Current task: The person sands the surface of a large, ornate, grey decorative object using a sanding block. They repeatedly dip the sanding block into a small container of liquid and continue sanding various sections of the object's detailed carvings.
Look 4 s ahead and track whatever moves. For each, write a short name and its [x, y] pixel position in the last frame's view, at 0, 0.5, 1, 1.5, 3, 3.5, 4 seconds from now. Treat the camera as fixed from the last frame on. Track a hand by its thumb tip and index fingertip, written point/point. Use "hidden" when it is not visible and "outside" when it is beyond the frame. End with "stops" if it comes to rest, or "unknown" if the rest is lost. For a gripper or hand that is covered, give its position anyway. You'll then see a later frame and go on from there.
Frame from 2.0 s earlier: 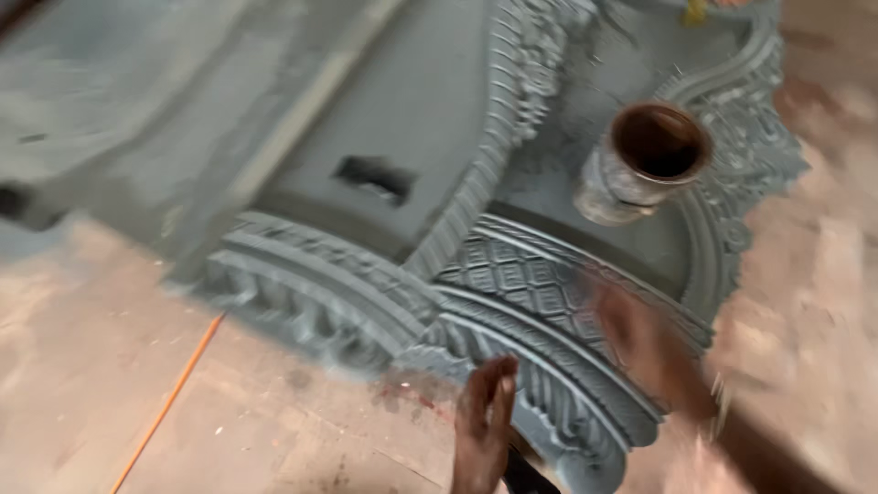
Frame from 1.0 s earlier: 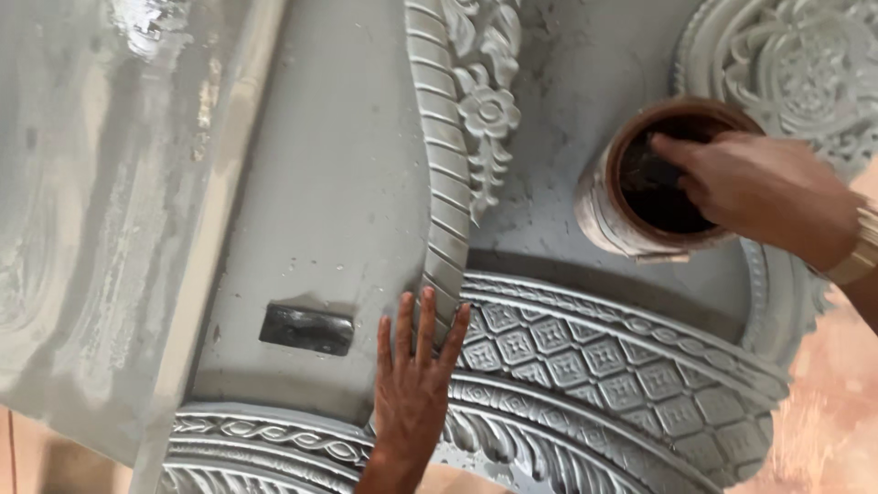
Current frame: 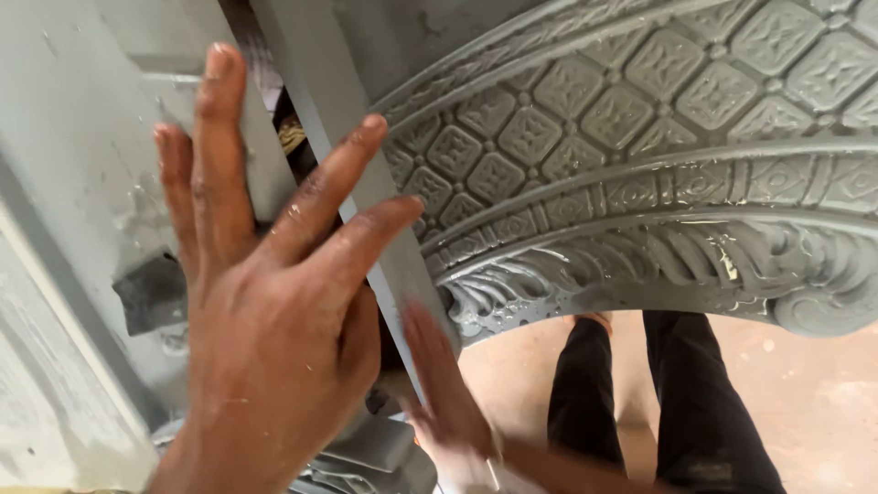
small black sanding block: hidden hidden hidden hidden [443, 361] [446, 363] [418, 349]
left hand: [352, 248]/[406, 215] [362, 252]/[394, 230] [315, 244]/[319, 249] [317, 229]/[342, 224] [328, 219]/[343, 228] [342, 217]/[362, 218] [338, 203]/[348, 215]
right hand: [383, 356]/[389, 284] [400, 412]/[413, 329] [400, 430]/[425, 345] [403, 423]/[424, 342] [453, 414]/[441, 344] [465, 386]/[449, 324] [431, 409]/[425, 346]

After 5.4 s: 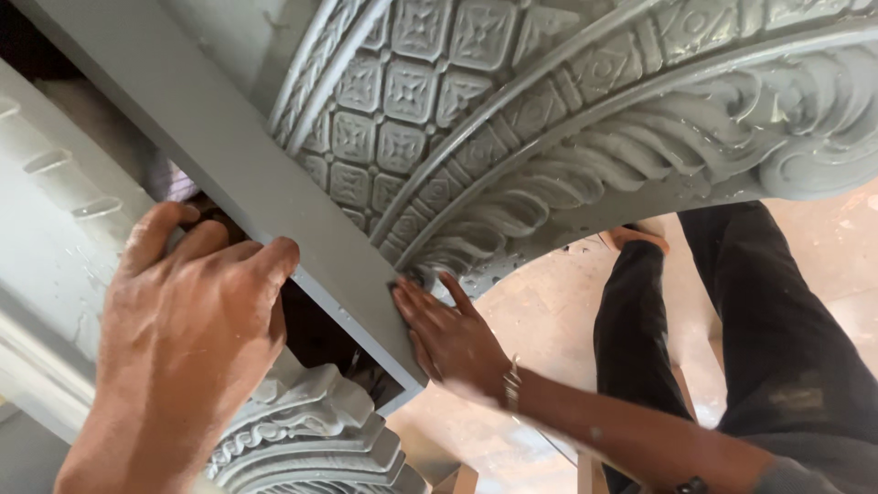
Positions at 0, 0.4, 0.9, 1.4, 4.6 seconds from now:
left hand: [254, 278]/[278, 272] [255, 281]/[277, 278] [222, 317]/[243, 301] [117, 389]/[146, 329] [376, 247]/[372, 255]
right hand: [424, 347]/[408, 301] [428, 367]/[412, 314] [338, 373]/[330, 282] [379, 300]/[316, 308] [267, 114]/[176, 106]

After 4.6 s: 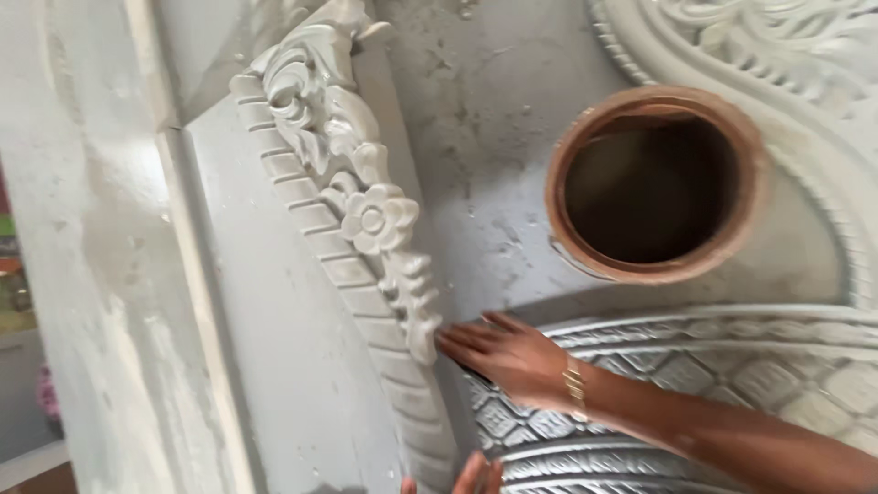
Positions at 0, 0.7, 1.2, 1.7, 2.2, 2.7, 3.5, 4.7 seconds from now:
small black sanding block: [464, 360] hidden hidden hidden outside [555, 263] [383, 139] hidden
brown-rimmed cylindrical container: [653, 187] [653, 187] [740, 118] outside [738, 8] stops
left hand: [503, 473]/[495, 474] [599, 247]/[528, 226] [683, 155]/[619, 98] outside [542, 197]/[482, 134] [459, 304]/[377, 251] [444, 331]/[380, 290] [356, 361]/[354, 357]
right hand: [487, 362]/[432, 327] [641, 211]/[623, 207] [703, 137]/[707, 128] outside outside [582, 271]/[564, 246] [367, 200]/[381, 148] [318, 146]/[317, 89]

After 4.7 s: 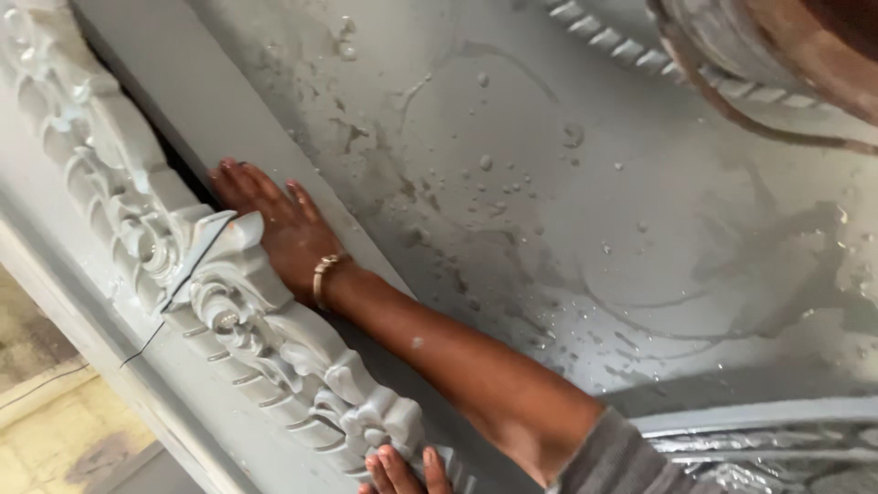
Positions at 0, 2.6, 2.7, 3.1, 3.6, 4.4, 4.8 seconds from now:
small black sanding block: hidden hidden hidden [371, 314] [359, 309] [286, 178] hidden
left hand: [429, 447]/[424, 448] [461, 411]/[453, 403] [467, 424]/[458, 414] [479, 448]/[437, 413] [490, 463]/[428, 420] [356, 324]/[336, 255] [341, 347]/[310, 251]
right hand: [283, 252]/[245, 198] [366, 315]/[340, 257] [371, 318]/[344, 259] [392, 349]/[347, 299] [384, 333]/[337, 292] [308, 269]/[305, 208] [348, 301]/[339, 244]

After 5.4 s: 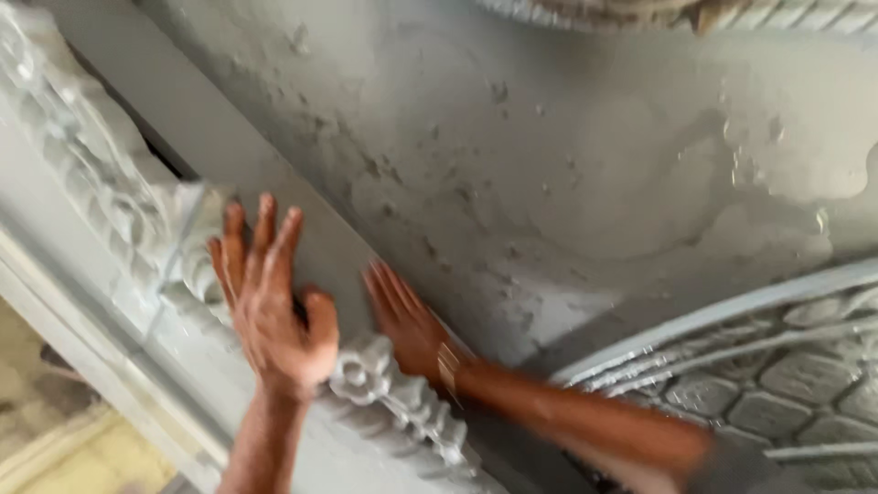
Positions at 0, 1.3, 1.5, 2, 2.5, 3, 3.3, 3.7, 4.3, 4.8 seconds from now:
left hand: [306, 287]/[295, 214] [292, 268]/[289, 219] [298, 272]/[278, 229] outside/[515, 449] outside/[518, 445] outside/[527, 443] [530, 493]/[526, 443] [529, 493]/[527, 444] [528, 493]/[532, 446] [520, 482]/[524, 439]
right hand: [378, 346]/[381, 291] outside/[553, 452] [465, 439]/[458, 380] [491, 477]/[478, 417] outside/[504, 450] outside outside outside/[549, 468] outside outside

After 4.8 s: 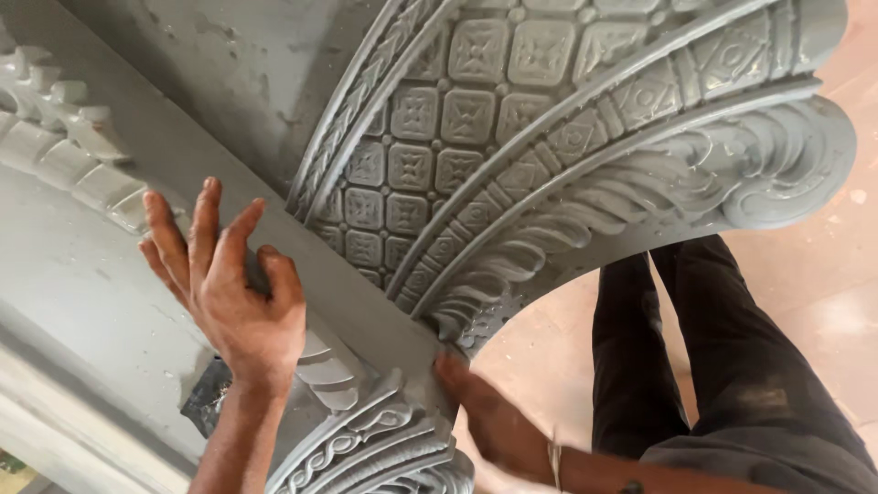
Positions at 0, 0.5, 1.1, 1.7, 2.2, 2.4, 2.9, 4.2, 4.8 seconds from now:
small black sanding block: hidden hidden [539, 278] outside hidden hidden hidden outside outside
left hand: [263, 257]/[264, 211] [258, 257]/[259, 211] [275, 246]/[213, 182] [278, 223]/[184, 230] [301, 220]/[227, 264] [316, 173]/[255, 239] outside outside outside
right hand: [468, 421]/[442, 374] [468, 415]/[438, 374] [571, 296]/[522, 272] outside outside outside outside outside outside

